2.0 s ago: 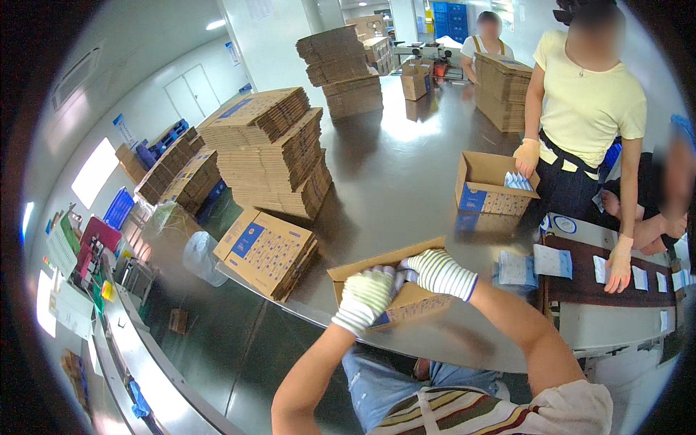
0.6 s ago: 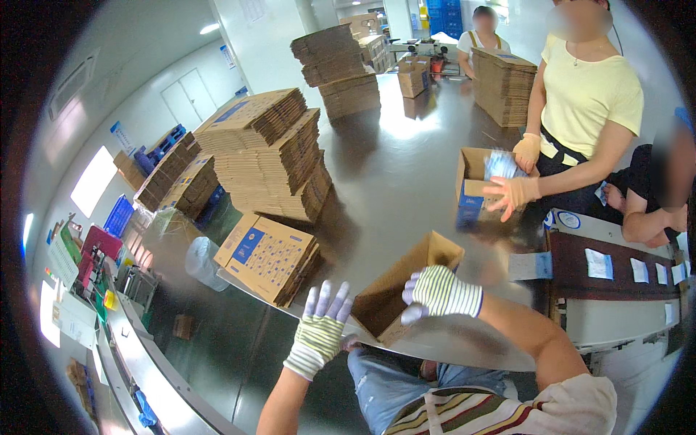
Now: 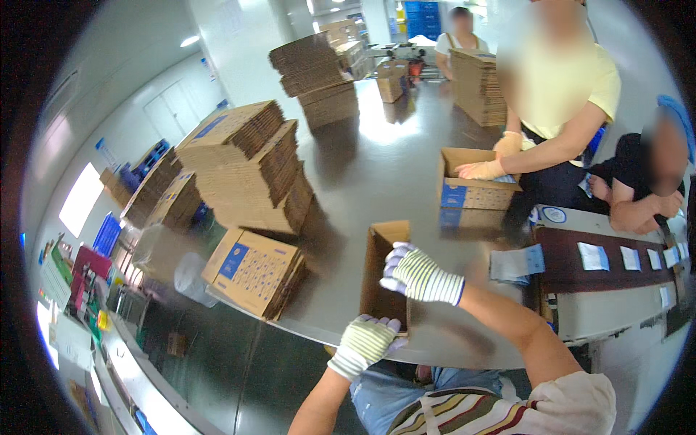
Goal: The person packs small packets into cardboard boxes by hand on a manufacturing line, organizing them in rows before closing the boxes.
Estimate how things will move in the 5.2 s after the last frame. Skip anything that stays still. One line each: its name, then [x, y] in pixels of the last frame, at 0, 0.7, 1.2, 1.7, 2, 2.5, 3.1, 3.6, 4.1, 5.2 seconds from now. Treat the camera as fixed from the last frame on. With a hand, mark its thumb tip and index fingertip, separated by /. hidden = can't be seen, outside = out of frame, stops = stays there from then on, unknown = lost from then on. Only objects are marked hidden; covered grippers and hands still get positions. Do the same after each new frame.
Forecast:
bunch of white and blue packets: hidden hidden hidden hidden hidden hidden hidden hidden [511, 265] [476, 275]
left hand: [406, 340]/[387, 334] [395, 334]/[380, 325] [393, 332]/[374, 317] [396, 328]/[379, 320] [412, 330]/[385, 332] [410, 329]/[383, 333] [410, 329]/[382, 336] [399, 328]/[379, 327] [403, 327]/[383, 329] [386, 333]/[384, 309]
right hand: [385, 282]/[393, 276] [360, 320]/[373, 314] [360, 321]/[373, 316] [360, 316]/[365, 300] [436, 284]/[442, 262] [460, 284]/[467, 264] [469, 283]/[461, 271] [469, 290]/[456, 287] [465, 334]/[458, 328] [485, 278]/[486, 266]

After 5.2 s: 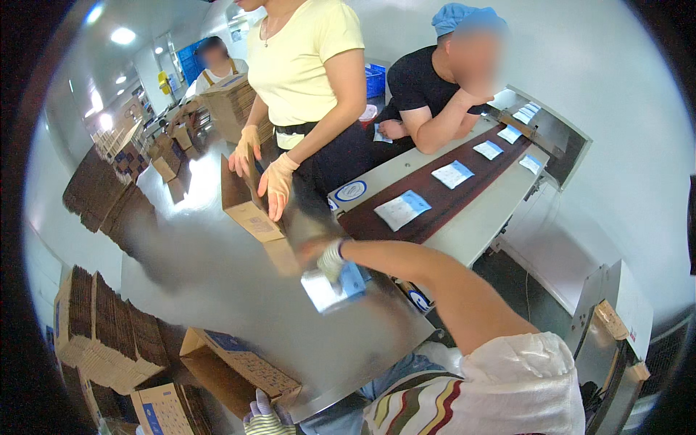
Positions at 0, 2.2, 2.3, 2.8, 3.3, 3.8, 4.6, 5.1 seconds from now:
brown cardboard box with blue label: [236, 373] [251, 373] [251, 372] [248, 374] [245, 380] [258, 378] [257, 392] [257, 392]
bunch of white and blue packets: [333, 287] [279, 390] [279, 388] [278, 391] [273, 398] [277, 392] [281, 405] [281, 405]
bunch of white and blue packets: hidden [344, 270] [344, 270] [344, 270] [338, 302] [203, 352] [233, 386] [252, 391]
left hand: [280, 405]/[259, 389] [274, 375]/[265, 380] [273, 376]/[265, 381] [273, 382]/[265, 385] [271, 389]/[261, 387] [271, 380]/[267, 378] [211, 346]/[211, 348] [251, 380]/[240, 364]
right hand: [341, 286]/[336, 272] [287, 179]/[277, 184] [303, 240]/[289, 238] [341, 301]/[334, 293] [345, 304]/[326, 288] [221, 367]/[197, 342] [262, 384]/[230, 365] [305, 412]/[278, 391]

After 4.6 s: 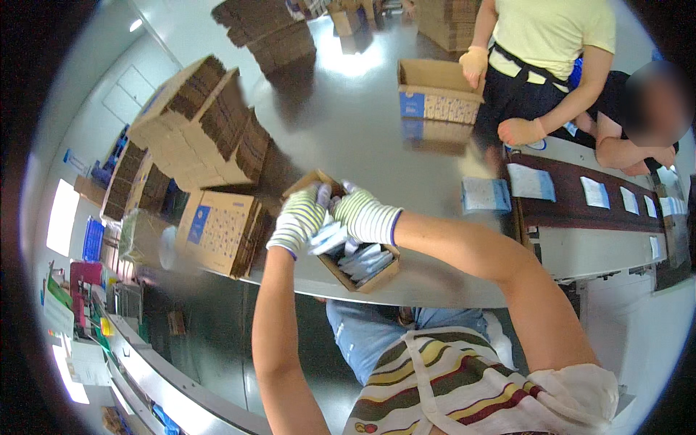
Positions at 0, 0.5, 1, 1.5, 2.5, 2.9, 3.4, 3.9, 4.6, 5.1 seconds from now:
brown cardboard box with blue label: [340, 233] [340, 233] [340, 233] [340, 233] [340, 233] [340, 233] [340, 233] [340, 233] [353, 254] [342, 186]
bunch of white and blue packets: [365, 263] [365, 263] [365, 263] [365, 263] [365, 263] [365, 263] [365, 263] [365, 263] [367, 295] hidden
bunch of white and blue packets: [329, 232] [330, 248] [342, 240] [335, 247] [346, 257] [376, 264] [372, 277] [372, 283] [351, 267] [328, 202]
bunch of white and blue packets: [486, 196] [486, 196] [486, 196] [486, 191] [278, 198] [281, 227] [309, 236] [330, 238] [337, 231] [334, 171]
left hand: [325, 186]/[319, 188] [332, 239]/[328, 219] [320, 210]/[319, 204] [328, 235]/[323, 219] [339, 239]/[340, 228] [364, 247]/[359, 237] [373, 259]/[363, 252] [373, 272]/[364, 258] [360, 299]/[324, 274] [309, 288]/[295, 270]
right hand: [346, 247]/[326, 213] [372, 295]/[361, 261] [399, 253]/[397, 215] [495, 178]/[482, 163] [289, 211]/[289, 192] [303, 229]/[294, 203] [347, 238]/[318, 219] [356, 240]/[329, 211] [395, 310]/[393, 297] [337, 229]/[336, 224]

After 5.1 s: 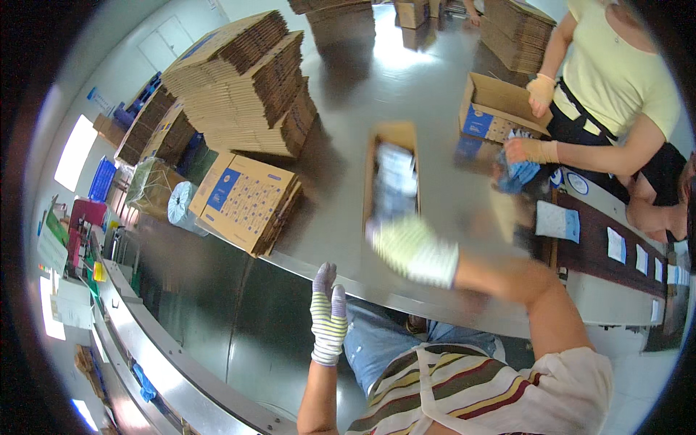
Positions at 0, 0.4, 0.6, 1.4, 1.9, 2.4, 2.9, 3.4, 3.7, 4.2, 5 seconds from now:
brown cardboard box with blue label: [394, 183] outside stops
brown cardboard box with blue label: [240, 199] [240, 199] [240, 195] [371, 263] [403, 239] [407, 234] [405, 228] [408, 223] [402, 214] [384, 230] [386, 218]
left hand: [343, 284]/[330, 261] [289, 214]/[282, 181] [291, 197]/[291, 166] [272, 296]/[256, 276] [317, 251]/[302, 221] [327, 231]/[320, 217] [393, 213]/[370, 227] [419, 258]/[417, 212] [412, 245]/[393, 215] [377, 276]/[391, 260] [371, 295]/[385, 250]
right hand: [386, 228]/[386, 222] [385, 212]/[382, 180] [402, 257]/[401, 231] [465, 198]/[445, 194] [465, 210]/[462, 185] [439, 241]/[454, 236] [434, 216]/[443, 197] [509, 158]/[517, 137] [507, 189]/[516, 162] [387, 255]/[383, 232] [408, 251]/[414, 188]

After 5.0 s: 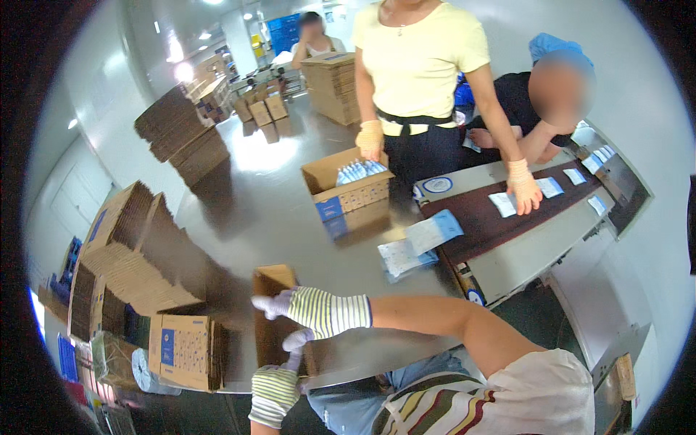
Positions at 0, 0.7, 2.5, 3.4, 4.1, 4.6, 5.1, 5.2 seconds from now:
brown cardboard box with blue label: [282, 322] [274, 322] [271, 325] [273, 319] [271, 330] [274, 333] [269, 338] [269, 338]
bunch of white and blue packets: hidden hidden [411, 251] [411, 251] [409, 261] [262, 320] [288, 336] [284, 346]
left hand: [306, 385]/[292, 347] [296, 372]/[272, 335] [283, 370]/[265, 329] [310, 357]/[288, 327] [312, 362]/[284, 333] [313, 359]/[300, 341] [270, 333]/[265, 318] [264, 307]/[263, 301]
right hand: [291, 343]/[267, 297] [393, 274]/[389, 253] [451, 171]/[430, 166] [332, 358]/[316, 326] [408, 259]/[404, 247] [278, 331]/[260, 311] [307, 344]/[278, 315] [307, 347]/[280, 313]

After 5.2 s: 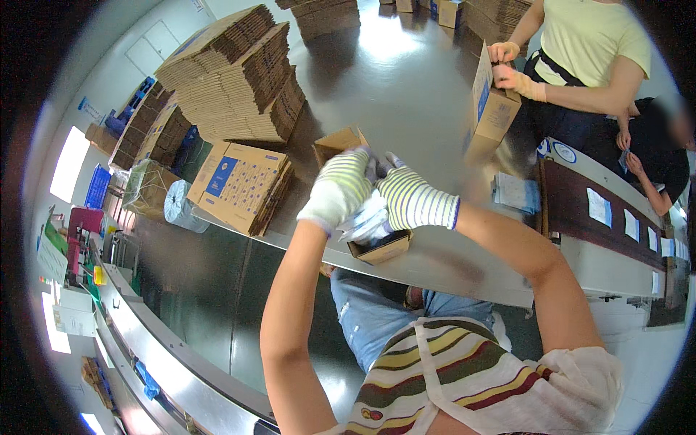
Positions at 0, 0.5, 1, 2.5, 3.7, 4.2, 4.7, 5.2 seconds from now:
brown cardboard box with blue label: [362, 198] [362, 198] [353, 194] [342, 197] [355, 198] [355, 198] [355, 206] [351, 207]
bunch of white and blue packets: [368, 215] [363, 238] hidden [378, 226] [375, 244] stops
bunch of white and blue packets: [515, 192] [515, 192] [515, 192] [367, 151] [358, 210] [359, 223] [360, 239] [359, 239]
bunch of white and blue packets: hidden hidden hidden [515, 192] [515, 192] [515, 192] [513, 191] [489, 211]
left hand: [369, 166]/[368, 159] [381, 228]/[373, 219] [376, 213]/[366, 210] [381, 220]/[369, 214] [366, 183]/[364, 185] [373, 212]/[360, 207] [368, 219]/[360, 206] [367, 220]/[356, 207]
right hand: [384, 229]/[374, 182] [391, 248]/[389, 233] [415, 244]/[423, 205] [374, 174]/[362, 137] [378, 254]/[375, 247] [376, 269]/[369, 255] [521, 180]/[518, 166] [496, 214]/[498, 198]

